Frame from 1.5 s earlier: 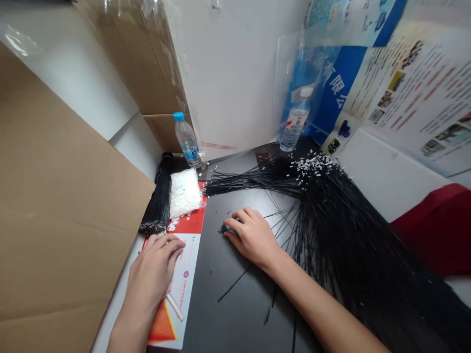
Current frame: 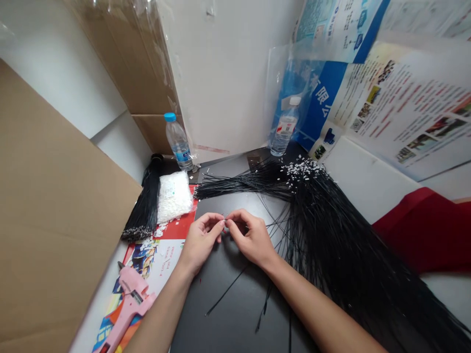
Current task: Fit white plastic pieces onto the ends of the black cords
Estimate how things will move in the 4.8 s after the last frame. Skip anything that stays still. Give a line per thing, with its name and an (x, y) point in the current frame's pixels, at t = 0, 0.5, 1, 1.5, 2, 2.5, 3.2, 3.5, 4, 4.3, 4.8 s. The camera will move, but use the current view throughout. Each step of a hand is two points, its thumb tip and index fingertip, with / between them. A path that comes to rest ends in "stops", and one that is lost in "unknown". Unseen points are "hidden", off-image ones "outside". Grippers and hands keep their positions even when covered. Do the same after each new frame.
left hand: (228, 221)/(225, 221) (228, 226)/(227, 226) (224, 224)/(223, 224) (222, 229)/(225, 232) (224, 222)/(222, 222) (227, 224)/(225, 223) (224, 228)/(225, 228) (227, 225)/(226, 225) (230, 223)/(228, 227) stops

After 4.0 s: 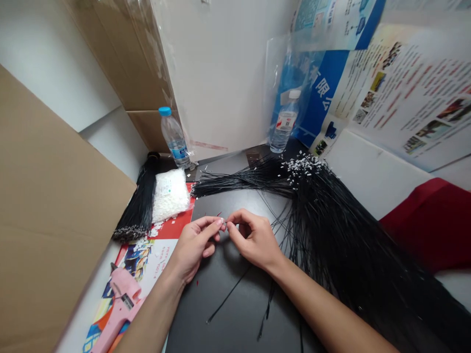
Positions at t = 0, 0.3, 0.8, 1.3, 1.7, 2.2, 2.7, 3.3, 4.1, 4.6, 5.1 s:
thin black cord: (227, 225) (227, 223) (226, 223) (227, 224) (228, 224) (228, 225) (229, 224) (226, 224) (228, 225) (228, 224) outside
small white plastic piece: (222, 221) (223, 221) (223, 220) (223, 221) (224, 222) (225, 223) (227, 223) (223, 222) (225, 224) (226, 223) (372, 14)
right hand: (229, 225)/(227, 227) (227, 224)/(226, 228) (227, 224)/(226, 227) (227, 225)/(227, 231) (226, 226)/(228, 233) (227, 225)/(227, 231) (227, 225)/(228, 230) (226, 226)/(225, 230) (229, 229)/(230, 234) (228, 225)/(226, 230) (352, 59)/(374, 92)

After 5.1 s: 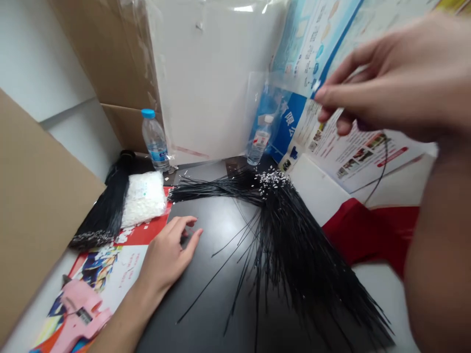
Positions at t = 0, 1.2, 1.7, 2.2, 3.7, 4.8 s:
thin black cord: hidden (186, 191) (168, 183) hidden (206, 228) (206, 229)
small white plastic piece: hidden hidden (155, 243) (189, 227) (203, 228) (203, 231)
left hand: (199, 230)/(197, 224) (129, 264)/(131, 271) (154, 245)/(155, 247) (192, 227)/(191, 221) (207, 229)/(203, 227) (207, 231)/(204, 228)
right hand: (304, 112)/(317, 136) (192, 193)/(190, 191) (175, 178)/(173, 180) unknown

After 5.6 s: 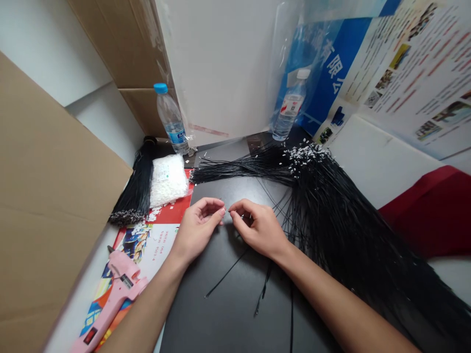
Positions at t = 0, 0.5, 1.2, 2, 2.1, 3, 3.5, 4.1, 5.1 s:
left hand: (229, 210)/(224, 206) (232, 210)/(229, 209) (231, 214)/(231, 214) (231, 213)/(229, 214) (231, 213)/(227, 214) (236, 215)/(231, 215) (236, 216)/(233, 214) (234, 214)/(229, 212) (234, 214)/(231, 218)
right hand: (232, 215)/(228, 217) (230, 216)/(229, 219) (236, 217)/(230, 219) (232, 221)/(231, 228) (231, 220)/(231, 227) (234, 219)/(234, 224) (234, 217)/(235, 222) (232, 214)/(231, 219) (236, 216)/(236, 220)

